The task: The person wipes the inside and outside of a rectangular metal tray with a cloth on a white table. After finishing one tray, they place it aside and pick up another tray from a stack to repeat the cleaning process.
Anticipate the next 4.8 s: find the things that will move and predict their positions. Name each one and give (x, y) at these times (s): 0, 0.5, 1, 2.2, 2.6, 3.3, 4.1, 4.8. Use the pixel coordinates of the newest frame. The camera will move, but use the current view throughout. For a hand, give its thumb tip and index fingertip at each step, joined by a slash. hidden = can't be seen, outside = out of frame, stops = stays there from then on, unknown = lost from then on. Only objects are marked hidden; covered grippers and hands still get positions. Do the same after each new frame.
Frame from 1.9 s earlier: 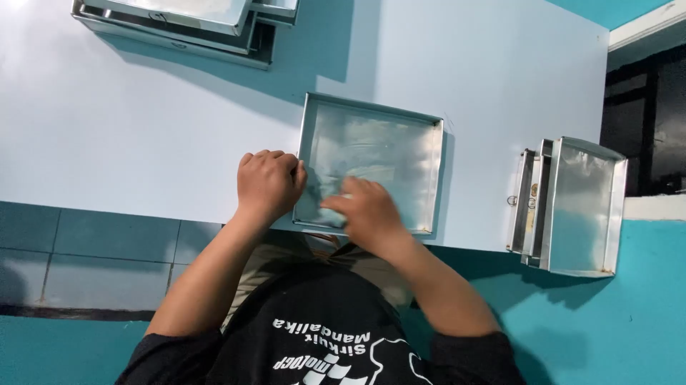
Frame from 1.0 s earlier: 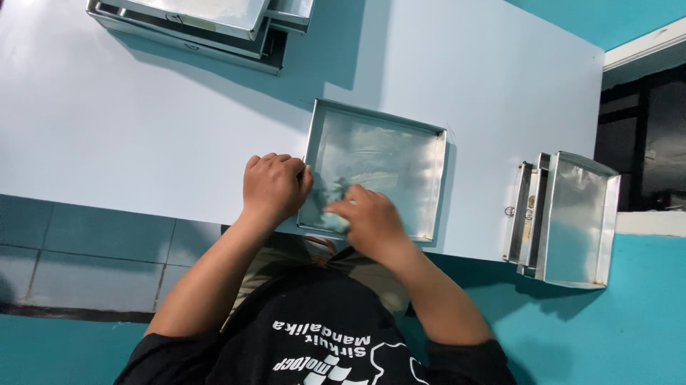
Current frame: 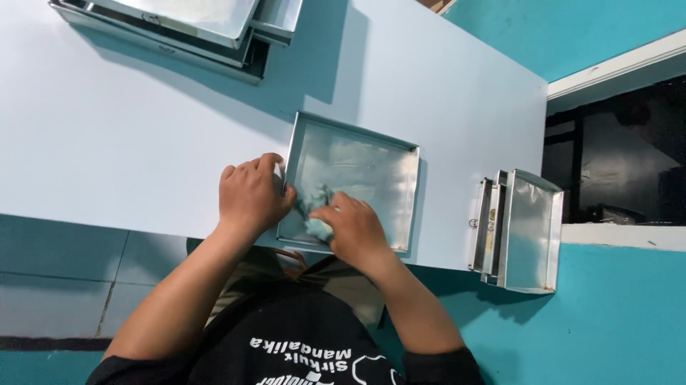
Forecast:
light blue-green cloth: (317, 213) (383, 184) (377, 160) (370, 176) (382, 159) (322, 139) (314, 137) (403, 159)
left hand: (285, 187)/(276, 168) (282, 186)/(285, 159) stops
right hand: (343, 232)/(316, 218) (400, 206)/(383, 185) (391, 173)/(376, 150) (380, 198)/(372, 164) (393, 168)/(390, 148) (323, 138)/(323, 142) (311, 135)/(312, 139) (397, 155)/(396, 160)

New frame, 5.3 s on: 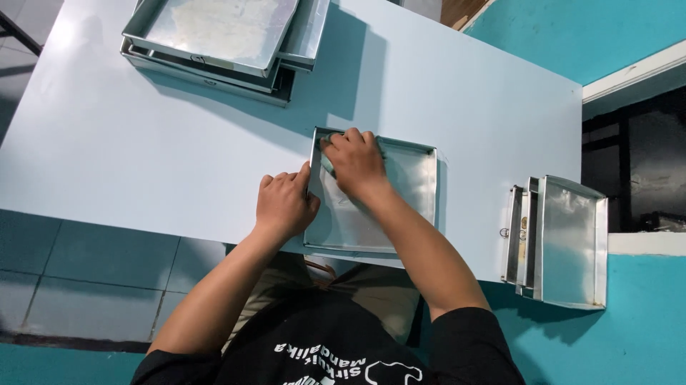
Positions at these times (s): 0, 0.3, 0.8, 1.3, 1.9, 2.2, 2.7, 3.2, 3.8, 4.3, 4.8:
light blue-green cloth: (333, 156) (406, 162) (338, 156) (344, 161) (343, 176) (346, 164) (346, 207) (345, 192) (392, 170) (355, 200) (388, 164)
right hand: (340, 154)/(336, 158) (405, 165)/(397, 161) (343, 156)/(338, 156) (339, 164)/(327, 166) (342, 186)/(328, 187) (345, 169)/(324, 163) (345, 228)/(322, 224) (350, 218)/(321, 202) (401, 192)/(384, 163) (338, 230)/(319, 196) (376, 169)/(374, 147)

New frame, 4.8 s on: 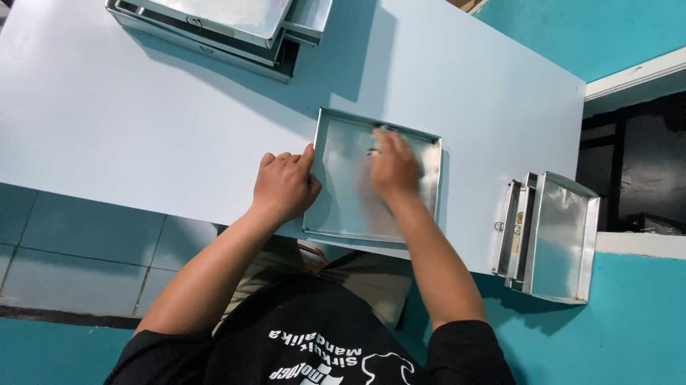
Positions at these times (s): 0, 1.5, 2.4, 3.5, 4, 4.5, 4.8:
light blue-green cloth: (390, 150) (408, 171) (394, 170) (342, 179) (368, 156) (333, 134) (328, 142)
right hand: (377, 155)/(376, 131) (403, 165)/(418, 146) (382, 179)/(391, 166) (347, 207)/(334, 179) (352, 186)/(349, 157) (331, 146)/(330, 131) (330, 152)/(328, 142)

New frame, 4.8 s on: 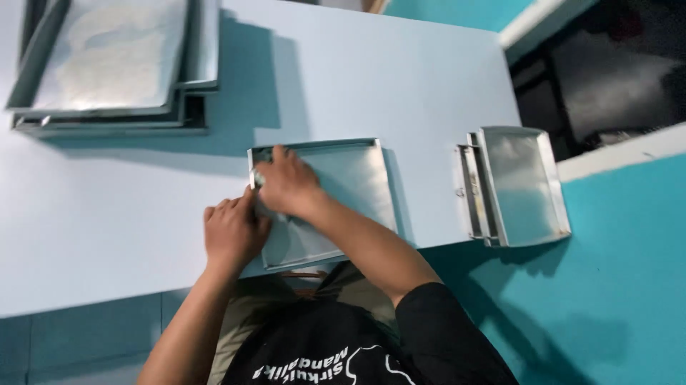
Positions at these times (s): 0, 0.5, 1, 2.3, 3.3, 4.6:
light blue-green cloth: (264, 175) (329, 160) (278, 193) (306, 168) (297, 194) (291, 237)
right hand: (267, 184)/(265, 175) (330, 162)/(325, 146) (284, 216)/(271, 197) (305, 194)/(295, 172) (316, 213)/(289, 200) (307, 253)/(284, 258)

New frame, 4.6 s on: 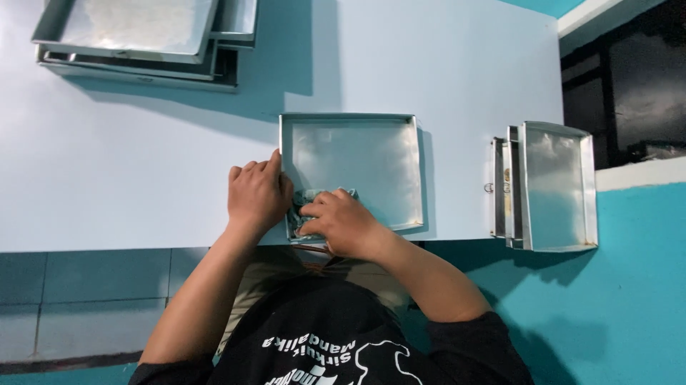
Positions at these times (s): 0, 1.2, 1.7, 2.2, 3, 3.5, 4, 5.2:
light blue-green cloth: (312, 210) (387, 140) (344, 153) (390, 133) (317, 179) (362, 145) (379, 147) (333, 181)
right hand: (326, 229)/(303, 230) (391, 141)/(388, 125) (353, 173)/(337, 156) (379, 153)/(382, 136) (326, 209)/(308, 184) (359, 165)/(352, 144) (373, 154)/(374, 133) (343, 205)/(318, 183)

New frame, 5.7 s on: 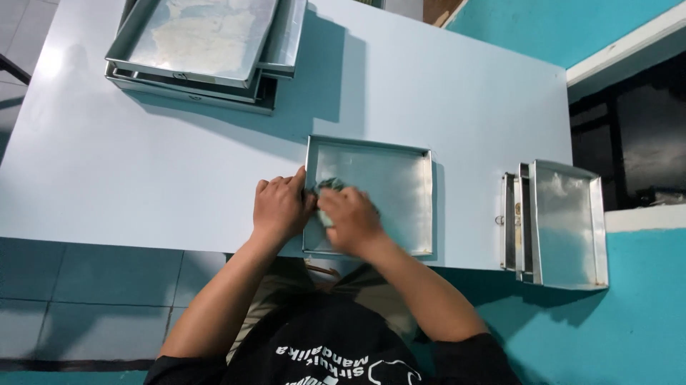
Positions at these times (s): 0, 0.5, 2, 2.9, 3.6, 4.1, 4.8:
light blue-green cloth: (328, 199) (395, 184) (389, 228) (438, 179) (398, 187) (385, 179) (372, 165)
right hand: (332, 227)/(318, 204) (397, 200)/(386, 177) (394, 249)/(384, 256) (406, 184)/(408, 185) (432, 181)/(445, 159) (350, 199)/(366, 163) (357, 181)/(356, 156)

